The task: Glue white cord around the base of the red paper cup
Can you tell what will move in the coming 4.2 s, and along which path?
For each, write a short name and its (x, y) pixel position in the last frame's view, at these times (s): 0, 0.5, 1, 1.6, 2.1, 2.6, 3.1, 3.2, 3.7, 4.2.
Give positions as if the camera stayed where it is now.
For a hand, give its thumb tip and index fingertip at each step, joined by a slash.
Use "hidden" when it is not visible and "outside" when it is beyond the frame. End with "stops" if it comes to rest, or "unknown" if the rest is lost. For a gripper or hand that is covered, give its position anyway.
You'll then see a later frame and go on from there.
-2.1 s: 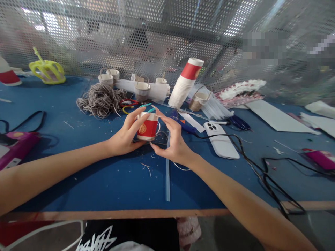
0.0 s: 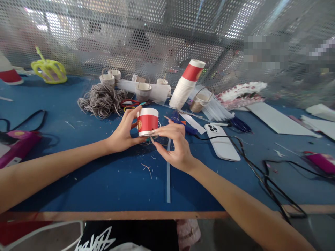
red and white cut-down paper cup: (148, 123) (147, 123) (148, 123) (149, 122) (150, 122) (152, 128) (144, 119) (140, 116) (143, 120) (142, 121)
length of off-white cord: (146, 142) (146, 141) (146, 142) (147, 142) (148, 143) (150, 144) (149, 137) (149, 134) (150, 137) (151, 138)
left hand: (146, 139)/(143, 106) (146, 139)/(144, 107) (146, 139)/(144, 107) (147, 140)/(144, 107) (148, 141)/(145, 111) (146, 147)/(149, 110) (143, 128)/(142, 108) (140, 121)/(139, 110) (144, 134)/(140, 110) (143, 135)/(141, 103)
right hand: (155, 139)/(155, 135) (156, 139)/(155, 137) (156, 139)/(154, 139) (156, 138)/(160, 136) (157, 138)/(160, 135) (156, 141)/(160, 132) (181, 132)/(183, 111) (187, 133)/(187, 119) (187, 126)/(187, 113) (190, 112)/(185, 120)

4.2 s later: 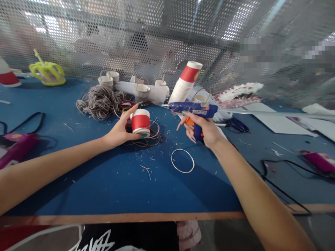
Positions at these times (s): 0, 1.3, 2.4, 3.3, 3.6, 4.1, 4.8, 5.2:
blue hot glue gun: (195, 113) (173, 130) (174, 129) (180, 127) (181, 127) (180, 129) (183, 127) (184, 126)
left hand: (141, 137)/(139, 105) (141, 135)/(139, 107) (142, 136)/(138, 109) (142, 136)/(136, 108) (143, 137)/(136, 111) (142, 137)/(137, 107) (142, 136)/(136, 109) (142, 136)/(136, 109)
right hand: (188, 112)/(183, 121) (165, 137)/(170, 143) (170, 137)/(175, 141) (173, 135)/(179, 138) (173, 137)/(178, 139) (173, 138)/(178, 139) (176, 136)/(181, 139) (177, 136)/(184, 138)

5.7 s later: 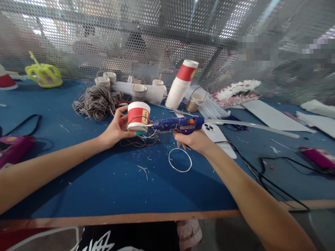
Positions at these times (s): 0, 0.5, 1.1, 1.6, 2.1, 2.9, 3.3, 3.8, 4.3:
red and white cut-down paper cup: (138, 116) (137, 116) (135, 114) (137, 117) (143, 124) (144, 128) (144, 127) (144, 130) (145, 131)
blue hot glue gun: (180, 125) (180, 124) (181, 124) (177, 122) (168, 119) stops
length of off-white cord: (144, 139) (144, 139) (144, 137) (145, 138) (147, 139) (148, 135) (152, 130) (153, 135) (155, 132)
left hand: (138, 136)/(130, 110) (137, 134)/(130, 109) (138, 131)/(129, 109) (138, 135)/(129, 107) (141, 141)/(139, 107) (143, 143)/(142, 111) (142, 141)/(142, 111) (143, 141)/(144, 115) (143, 143)/(150, 123)
right hand: (174, 135)/(181, 136) (175, 135)/(179, 138) (175, 135)/(180, 137) (170, 130)/(177, 121) (161, 119)/(160, 114) (162, 112)/(156, 122) (155, 124)/(159, 125) (158, 118)/(161, 127) (165, 115)/(165, 125)

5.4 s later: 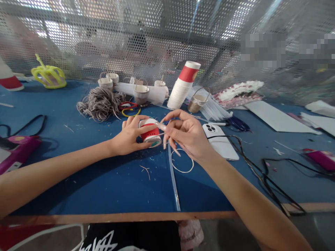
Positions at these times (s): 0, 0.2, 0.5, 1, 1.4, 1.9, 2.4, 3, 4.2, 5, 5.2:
red and white cut-down paper cup: (150, 132) (149, 132) (149, 131) (149, 130) (149, 127) (149, 126) (149, 124) (149, 124) (150, 124) (138, 118) (140, 120)
length of off-white cord: (158, 135) (158, 135) (157, 134) (158, 133) (159, 132) (159, 133) (159, 133) (158, 133) (156, 137) (147, 137) (147, 140)
left hand: (150, 144)/(156, 128) (150, 144)/(156, 127) (149, 142)/(154, 126) (148, 141)/(154, 122) (147, 140)/(153, 118) (148, 138)/(153, 116) (147, 136)/(153, 114) (147, 137)/(152, 110) (146, 139)/(149, 108) (138, 137)/(130, 104) (140, 140)/(133, 105)
right hand: (162, 126)/(167, 121) (162, 126)/(167, 122) (163, 125)/(167, 122) (164, 124)/(169, 122) (164, 124)/(170, 122) (164, 124)/(169, 123) (163, 126)/(170, 118) (160, 127)/(166, 120) (160, 131)/(167, 122) (163, 132)/(168, 124) (160, 142)/(164, 131)

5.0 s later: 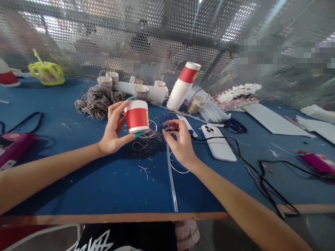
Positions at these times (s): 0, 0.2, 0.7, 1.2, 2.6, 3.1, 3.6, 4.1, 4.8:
red and white cut-down paper cup: (137, 117) (139, 120) (142, 123) (143, 125) (143, 126) (145, 127) stops
length of off-white cord: (146, 137) (146, 140) (145, 143) (145, 144) (144, 143) (146, 145) (147, 144) (146, 143) (148, 141)
left hand: (137, 136)/(130, 102) (139, 140)/(133, 104) (141, 143)/(137, 107) (142, 143)/(139, 108) (143, 141)/(142, 109) (142, 145)/(140, 108) (142, 143)/(144, 108) (143, 142)/(143, 108) (142, 142)/(141, 108)
right hand: (162, 132)/(167, 124) (159, 142)/(164, 131) (154, 146)/(153, 142) (154, 144)/(153, 141) (153, 143)/(145, 137) (153, 147)/(160, 117) (154, 144)/(155, 128) (155, 142)/(152, 143) (156, 140)/(159, 138)

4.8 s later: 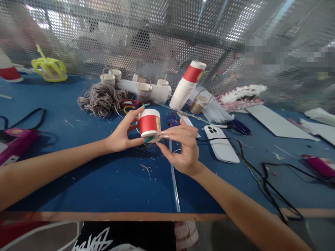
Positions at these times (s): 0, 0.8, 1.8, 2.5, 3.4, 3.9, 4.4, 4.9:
left hand: (146, 141)/(145, 107) (146, 142)/(146, 108) (146, 142)/(145, 109) (146, 142)/(146, 109) (144, 144)/(148, 111) (147, 151)/(151, 113) (148, 146)/(142, 111) (148, 149)/(144, 113)
right hand: (160, 140)/(164, 137) (160, 139)/(170, 140) (160, 139)/(167, 144) (161, 140)/(166, 147) (156, 147)/(173, 116) (154, 149)/(162, 122) (160, 136)/(165, 125) (168, 132)/(167, 124)

